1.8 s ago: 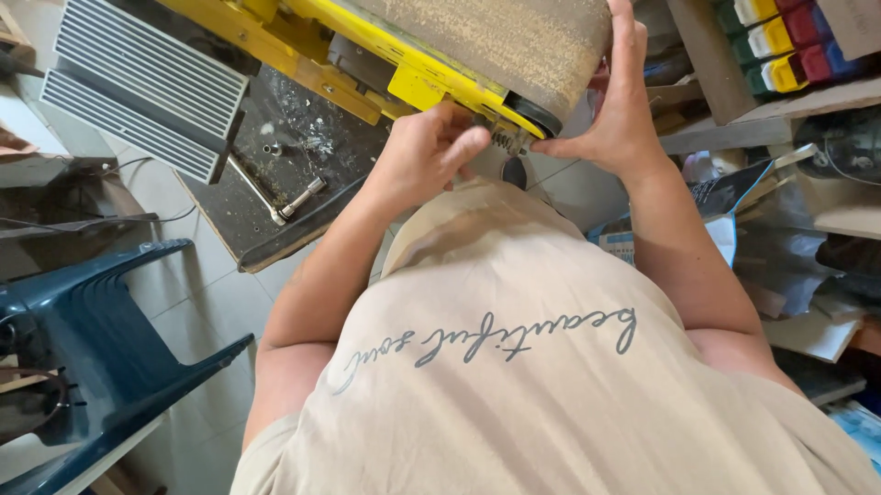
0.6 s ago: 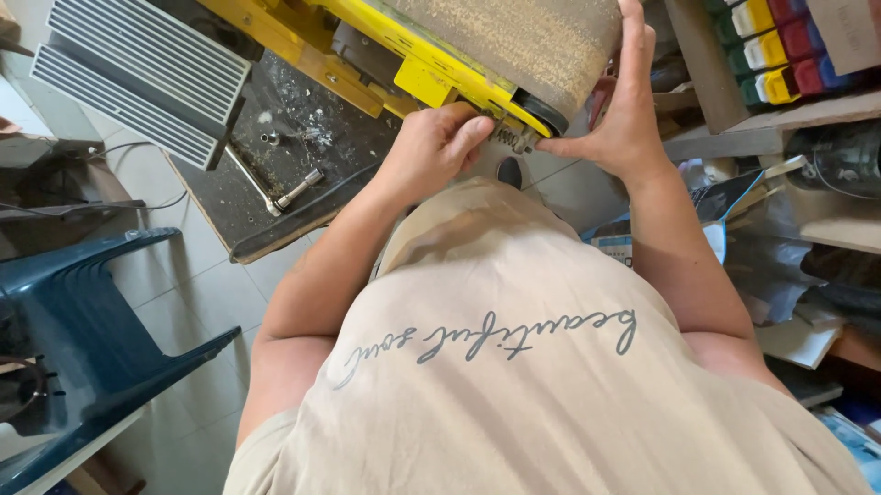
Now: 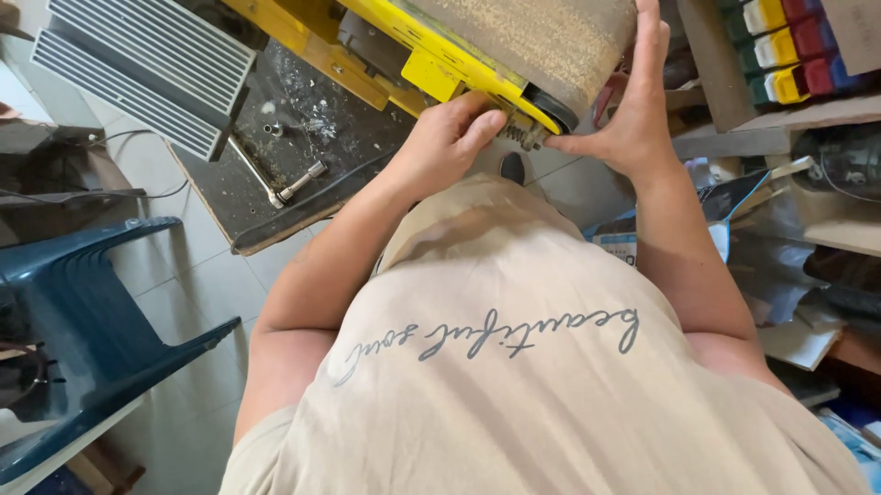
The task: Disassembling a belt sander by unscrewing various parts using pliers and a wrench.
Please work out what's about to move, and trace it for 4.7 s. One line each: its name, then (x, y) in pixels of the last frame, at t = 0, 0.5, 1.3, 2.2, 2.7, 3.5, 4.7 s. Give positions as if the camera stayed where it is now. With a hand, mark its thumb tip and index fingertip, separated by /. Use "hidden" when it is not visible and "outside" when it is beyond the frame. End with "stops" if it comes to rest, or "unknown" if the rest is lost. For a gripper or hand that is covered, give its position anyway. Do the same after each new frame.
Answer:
chrome ratchet wrench with socket: (270, 191) (270, 191) (270, 191) (270, 191) (270, 191) (288, 192) (288, 186)
left hand: (503, 113)/(493, 131) (508, 113)/(493, 127) (427, 153)/(427, 160) (318, 193)/(307, 190) (318, 197)/(308, 201) (315, 190)/(287, 191) (309, 188)/(280, 176)
right hand: (536, 130)/outside (535, 135)/outside (475, 124)/(484, 98) (468, 109)/(491, 87) (500, 130)/(531, 35) (533, 124)/outside (561, 9)/(553, 21)

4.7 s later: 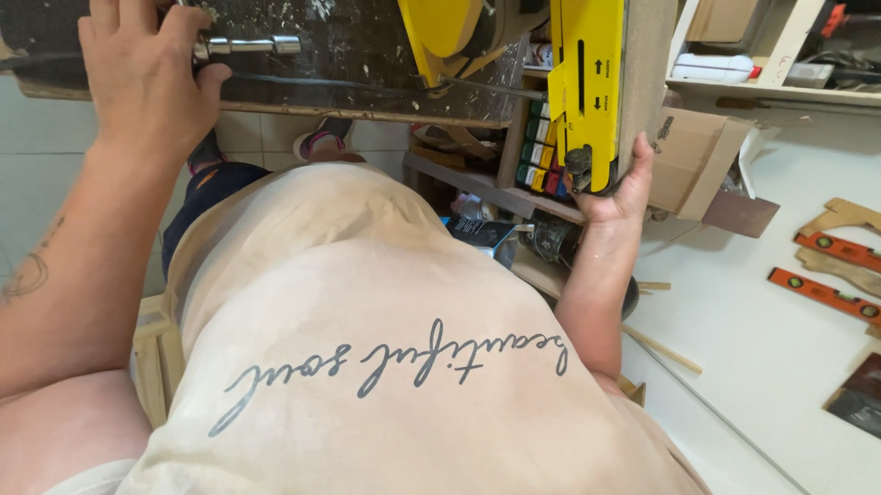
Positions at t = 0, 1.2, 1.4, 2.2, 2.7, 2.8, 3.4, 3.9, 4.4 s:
chrome ratchet wrench with socket: (207, 47) (279, 35) (367, 52) outside outside outside outside outside (638, 8)
left hand: (215, 63)/(193, 20) (250, 28)/(270, 29) (361, 72)/(349, 57) outside outside outside outside outside (601, 2)/outside
right hand: (639, 133)/(598, 118) (646, 147)/(604, 121) (653, 144)/(610, 123) (580, 161)/(546, 133) (597, 140)/(576, 112) (598, 134)/(580, 107) (616, 113)/(614, 90) (572, 177)/(618, 138) (682, 14)/(689, 26)

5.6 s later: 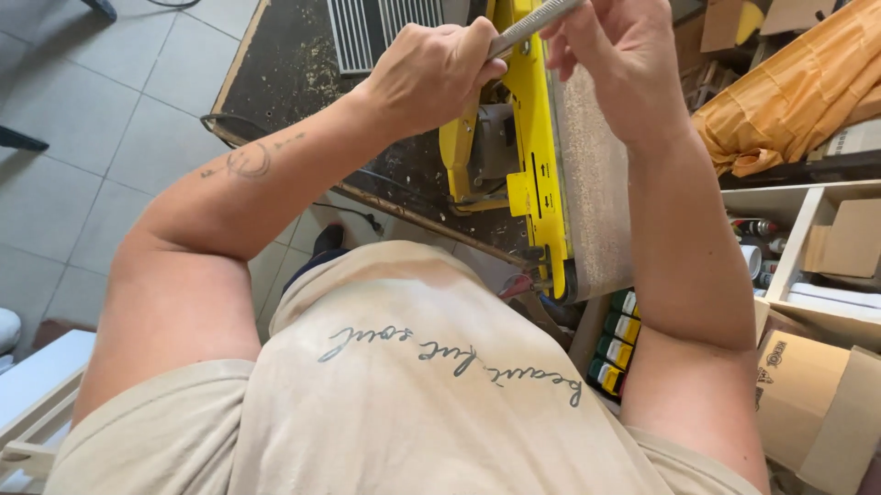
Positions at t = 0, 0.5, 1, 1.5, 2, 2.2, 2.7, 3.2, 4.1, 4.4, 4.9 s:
chrome ratchet wrench with socket: (509, 37) (512, 52) (469, 90) (454, 96) (474, 36) (458, 31) (473, 76) (452, 96) (459, 42) (447, 38) (375, 57)
left hand: (504, 58)/(479, 52) (512, 64)/(487, 53) (449, 66)/(466, 54) (439, 62)/(468, 52) (466, 66)/(443, 54) (470, 58)/(440, 44) (452, 52)/(445, 33) (438, 73)/(434, 53) (437, 62)/(433, 59) (467, 72)/(446, 52) (391, 49)/(392, 63)
right hand: (576, 14)/(549, 34) (545, 55)/(548, 46) (509, 177)/(519, 183) (477, 209)/(486, 218) outside outside (513, 174)/(522, 187) (465, 195)/(478, 207) outside/(505, 10) outside (528, 64)/(537, 48)

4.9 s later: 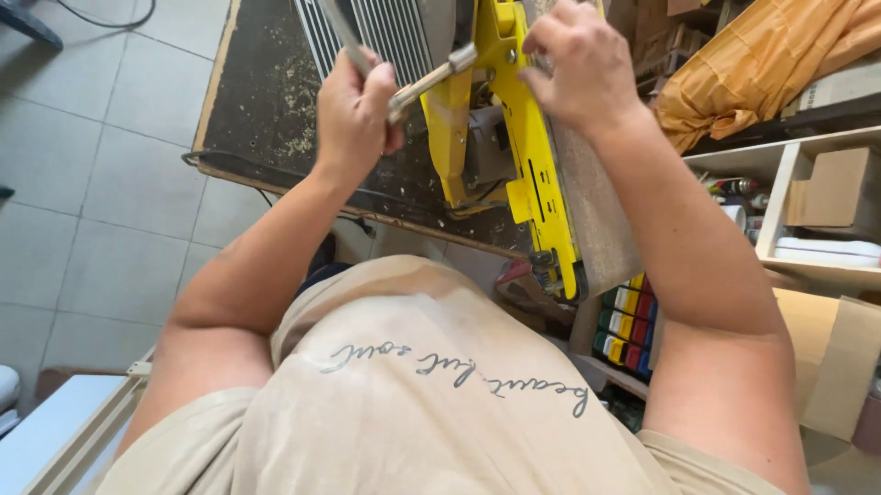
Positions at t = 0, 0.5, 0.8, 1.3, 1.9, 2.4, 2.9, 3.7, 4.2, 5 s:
chrome ratchet wrench with socket: (372, 80) (254, 181) (276, 156) (291, 128) (318, 130) stops
left hand: (387, 70)/(389, 83) (268, 175)/(270, 190) (288, 152)/(276, 163) (303, 128)/(296, 140) (332, 137)/(312, 128) (507, 78)/(502, 56) (505, 52)/(500, 55) (504, 37)/(501, 62) (504, 36)/(501, 64) (510, 39)/(503, 56)
right hand: (522, 64)/(530, 49) (530, 48)/(526, 47) (536, 40)/(525, 38) (521, 45)/(521, 40) (556, 108)/(585, 62) (630, 251)/(645, 220) (636, 265)/(636, 224) (644, 270)/(637, 223) stops

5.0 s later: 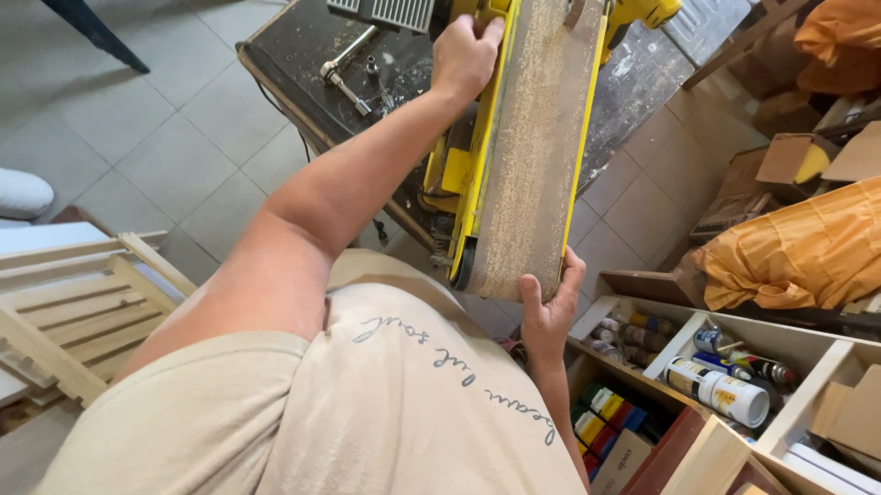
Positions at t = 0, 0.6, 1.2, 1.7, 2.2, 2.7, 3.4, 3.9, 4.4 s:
left hand: (500, 19)/(496, 41) (499, 16)/(485, 48) (499, 20)/(487, 50) (498, 23)/(492, 44) (495, 12)/(484, 48) (504, 21)/(495, 36) (352, 79)/(359, 73) (371, 80)/(375, 79) (351, 72)/(358, 72)
right hand: (530, 278)/(557, 249) (530, 281)/(555, 254) (530, 280)/(553, 251) (528, 281)/(551, 252) (528, 280)/(552, 251) (529, 280)/(553, 251) (535, 279)/(555, 255) (517, 311)/(528, 304) (422, 301)/(424, 309)

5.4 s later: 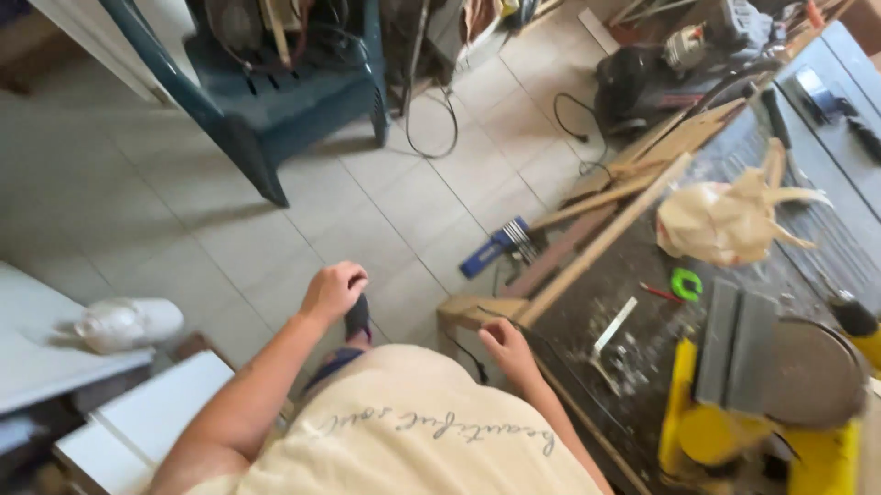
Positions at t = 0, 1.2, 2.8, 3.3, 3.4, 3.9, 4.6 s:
yellow-handled slip-joint pliers: hidden hidden hidden hidden hidden outside (414, 410)
left hand: (366, 284)/(367, 281) outside outside outside outside (548, 33)/(531, 93) (418, 293)/(433, 285)
right hand: (481, 334)/(485, 329) (587, 7)/(587, 12) outside outside unknown

